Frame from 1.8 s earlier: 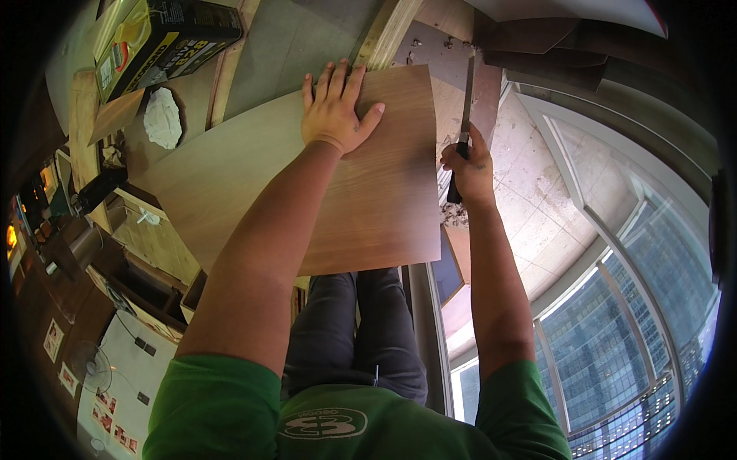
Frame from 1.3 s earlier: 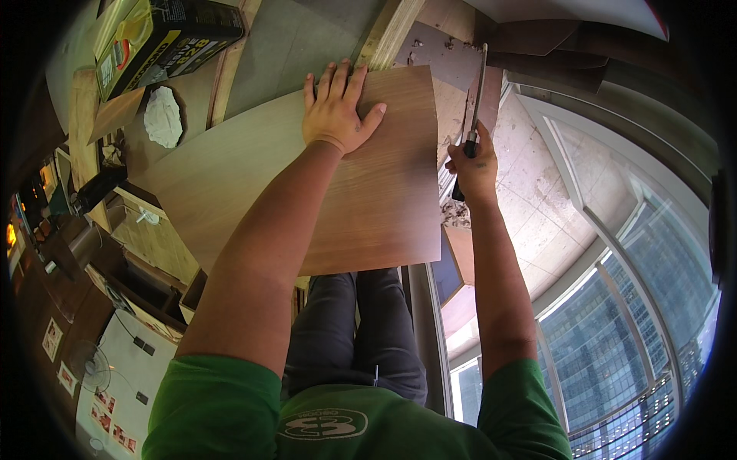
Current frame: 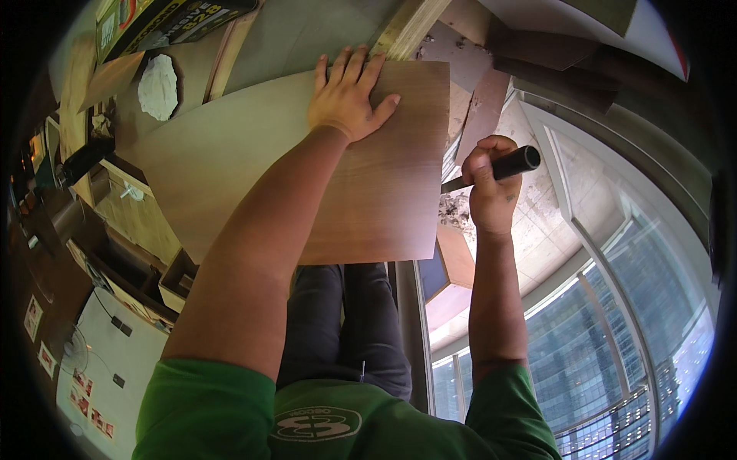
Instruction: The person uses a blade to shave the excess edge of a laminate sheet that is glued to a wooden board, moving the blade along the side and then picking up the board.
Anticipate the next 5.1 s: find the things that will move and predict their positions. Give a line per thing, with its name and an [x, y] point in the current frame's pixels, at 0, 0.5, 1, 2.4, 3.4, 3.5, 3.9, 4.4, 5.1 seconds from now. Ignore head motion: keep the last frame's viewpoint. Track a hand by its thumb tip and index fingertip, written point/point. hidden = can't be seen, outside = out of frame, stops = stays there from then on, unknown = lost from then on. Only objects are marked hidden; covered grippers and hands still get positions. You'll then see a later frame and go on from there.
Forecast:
long blade tool with black handle: [478, 176] [468, 163] [467, 160] [462, 117] [465, 136] [463, 136] [464, 137] [467, 118] [465, 107]
left hand: [394, 95]/[381, 52] [397, 95]/[382, 52] [398, 95]/[383, 53] [407, 134]/[420, 88] unknown
right hand: [476, 150]/[476, 148] [462, 124]/[464, 145] [464, 121]/[471, 142] [452, 84]/[461, 102] [447, 101]/[452, 114] [453, 103]/[455, 120] [466, 88]/[469, 114] [459, 70]/[468, 94] [458, 55]/[471, 79]

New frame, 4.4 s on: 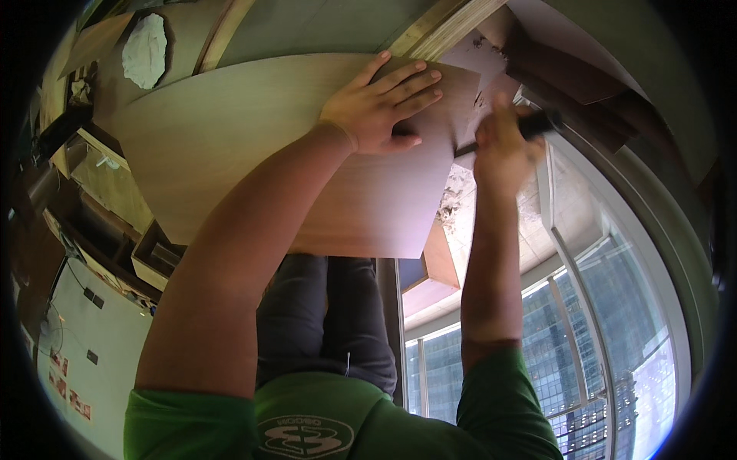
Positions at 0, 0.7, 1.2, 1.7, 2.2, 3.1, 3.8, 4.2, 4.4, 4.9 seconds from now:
long blade tool with black handle: [489, 140] [490, 129] [492, 110] [491, 114] [496, 98] [496, 89] [508, 79] [507, 69] [502, 63] [502, 119]
right hand: [492, 89]/[495, 116] [495, 73]/[503, 101] [496, 59]/[506, 89] [497, 67]/[510, 87] [500, 45]/[512, 65] [498, 40]/[509, 55] [507, 31]/[508, 40] [506, 24]/[509, 36] [492, 29]/[495, 35] [503, 71]/[500, 77]

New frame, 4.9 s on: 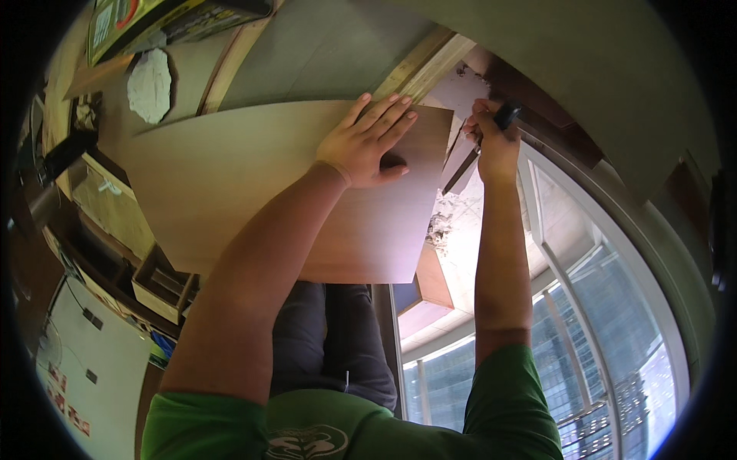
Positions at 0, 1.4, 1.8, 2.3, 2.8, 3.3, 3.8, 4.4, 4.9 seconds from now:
long blade tool with black handle: [478, 149] [489, 143] [463, 140] [476, 179] [456, 165] [456, 164] [459, 164] [453, 153] [463, 172]
left hand: [404, 165]/[413, 113] [391, 160]/[400, 105] [390, 158]/[401, 104] unknown
right hand: [477, 105]/[476, 110] [480, 179]/[492, 133] [450, 169]/[460, 127] [479, 190]/[470, 172] [448, 183]/[449, 163] [450, 171]/[447, 163] [455, 166]/[450, 177] [446, 155]/[444, 162] [455, 184]/[454, 195]

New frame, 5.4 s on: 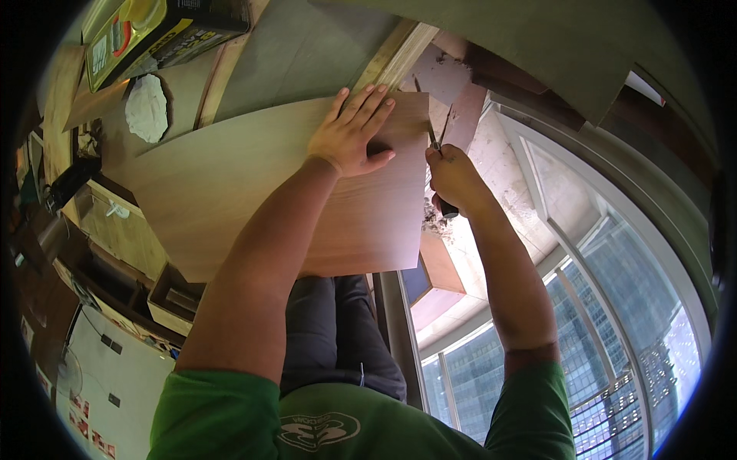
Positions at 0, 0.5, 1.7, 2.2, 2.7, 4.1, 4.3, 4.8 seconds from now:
long blade tool with black handle: [435, 147] [437, 162] [434, 209] [433, 233] [424, 227] [439, 165] [433, 157] [436, 170]
right hand: [428, 151]/[431, 170] [434, 168]/[437, 188] [430, 213]/[430, 228] [427, 237]/[427, 248] [421, 235]/[424, 247] [441, 170]/[435, 155] [434, 162]/[427, 149] [435, 173]/[429, 160]

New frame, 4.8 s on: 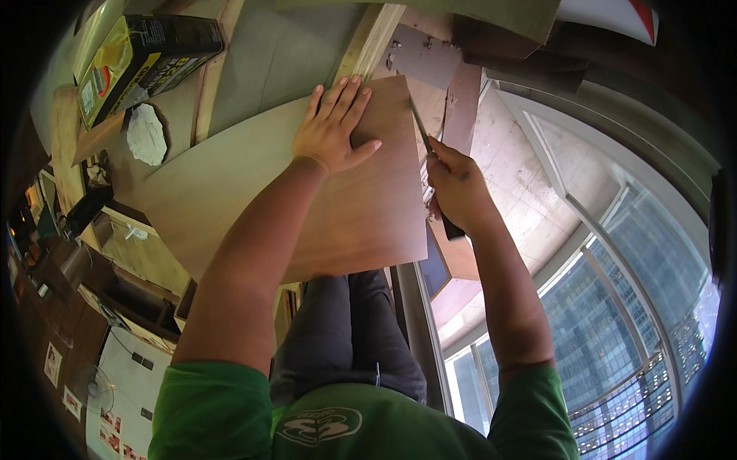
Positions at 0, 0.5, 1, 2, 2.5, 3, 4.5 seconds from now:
laminated wooden board: [293, 189] [293, 189] [293, 189] [295, 189] [280, 197] [288, 190] [289, 211]
long blade tool with black handle: [431, 154] [430, 183] [430, 225] [452, 215] [449, 208] [460, 191] [452, 196]
left hand: [376, 140]/[367, 88] [377, 142]/[368, 89] [377, 138]/[369, 86] [376, 137]/[367, 86] [266, 211]/[240, 191] [194, 246]/[183, 254] [223, 290]/[237, 279]
right hand: [428, 157]/[423, 146] [429, 193]/[426, 178] [430, 229]/[427, 218] [433, 223]/[433, 218] [434, 209]/[427, 208] [446, 188]/[435, 185] [433, 188]/[435, 194]

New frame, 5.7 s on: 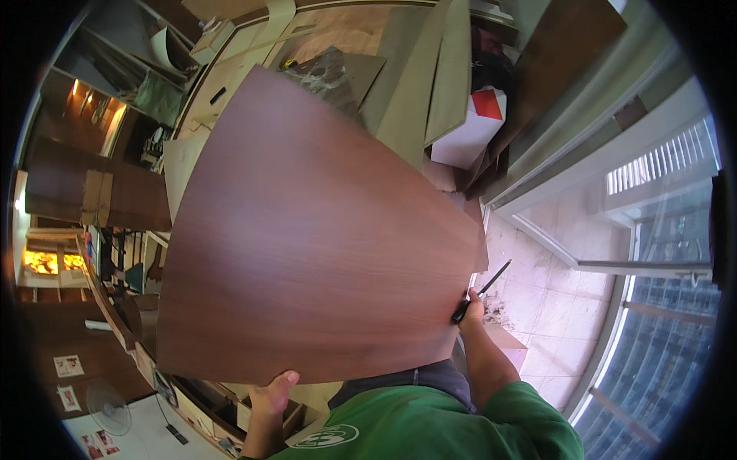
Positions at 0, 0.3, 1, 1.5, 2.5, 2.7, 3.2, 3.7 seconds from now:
laminated wooden board: [305, 247] [376, 233] [480, 270] [415, 283] [367, 288] [371, 282] [367, 280] [364, 281]
long blade tool with black handle: [478, 294] [464, 300] [521, 297] [493, 279] [454, 331] [453, 329] [445, 324] [446, 331]
left hand: [294, 375]/[276, 348] [341, 379]/[325, 340] [409, 343]/[393, 329] [357, 320]/[343, 300] [389, 235]/[380, 231] [391, 230]/[381, 228] [390, 226]/[380, 223] [393, 229]/[383, 221]
right hand: [471, 287]/[464, 290] [458, 291]/[447, 288] [512, 288]/[505, 282] [498, 273]/[479, 260] [453, 321]/[442, 322] [450, 318]/[440, 318] [444, 313]/[435, 315] [444, 320]/[436, 323]

